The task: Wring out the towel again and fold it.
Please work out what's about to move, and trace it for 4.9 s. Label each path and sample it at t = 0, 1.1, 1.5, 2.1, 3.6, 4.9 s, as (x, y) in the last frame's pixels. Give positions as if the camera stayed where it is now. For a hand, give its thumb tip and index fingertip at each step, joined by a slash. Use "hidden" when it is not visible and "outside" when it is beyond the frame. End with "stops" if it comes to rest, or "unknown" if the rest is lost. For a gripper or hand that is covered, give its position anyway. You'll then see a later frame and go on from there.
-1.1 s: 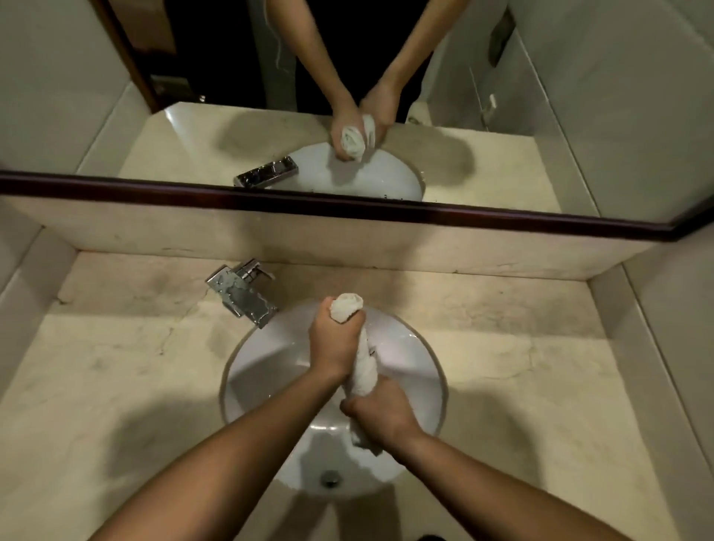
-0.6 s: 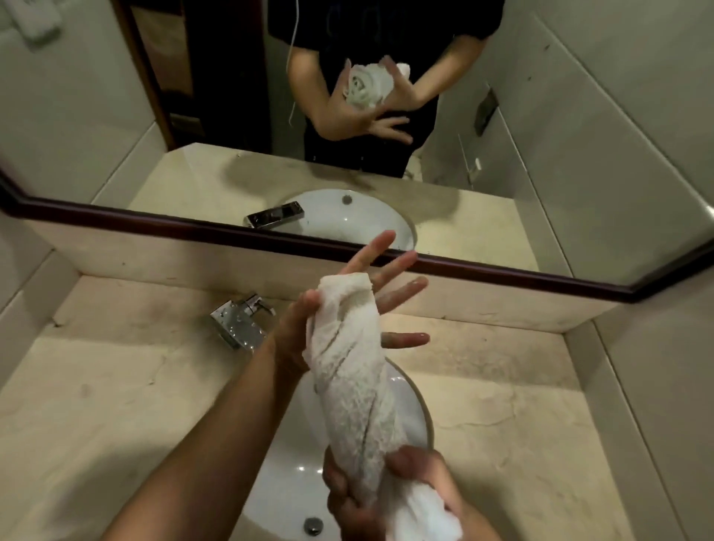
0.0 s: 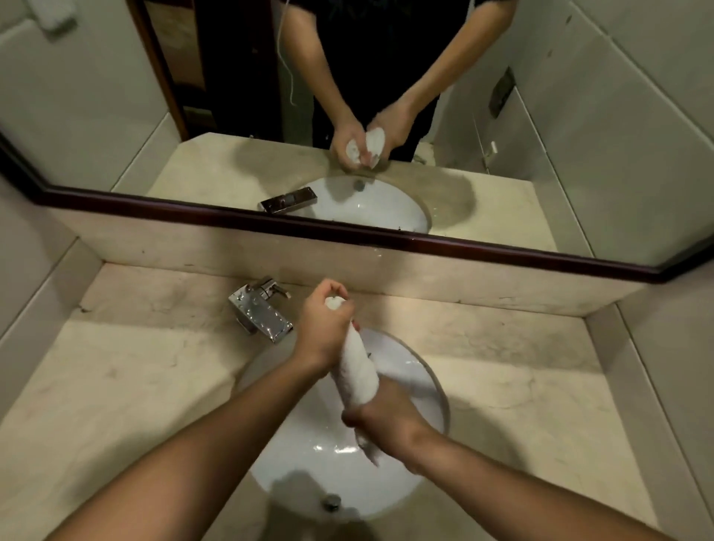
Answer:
white towel: (357, 376) (361, 403) (367, 409) (404, 397) (159, 429) (100, 457)
left hand: (346, 311)/(346, 303) (360, 342)/(356, 338) (367, 349)/(364, 345) (410, 354)/(382, 329) (60, 371)/(140, 340) outside
right hand: (347, 421)/(346, 392) (339, 434)/(363, 418) (343, 443)/(366, 429) (384, 446)/(420, 424) (221, 434)/(224, 403) (229, 373)/(261, 376)

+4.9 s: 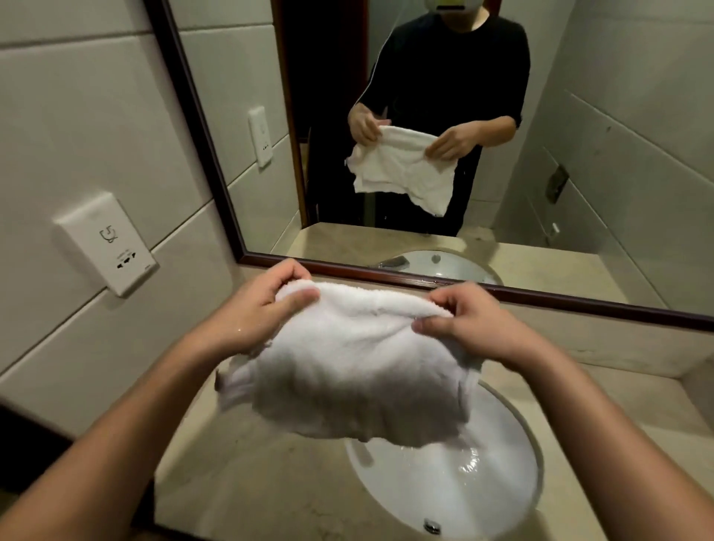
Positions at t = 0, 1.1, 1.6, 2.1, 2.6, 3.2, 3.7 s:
white towel: (355, 359) (355, 319) (333, 339) (312, 351) (268, 356) (268, 378) (274, 346)
left hand: (322, 299)/(309, 295) (281, 275)/(289, 286) (351, 307)/(350, 301) (273, 303)/(303, 285) (253, 305)/(263, 282) (270, 379)/(269, 362) (273, 352)/(273, 331)
right hand: (412, 328)/(429, 331) (423, 294)/(454, 307) (363, 254)/(337, 296) (330, 296)/(336, 312) (300, 306)/(296, 310) (281, 375)/(294, 356) (281, 345)/(296, 328)

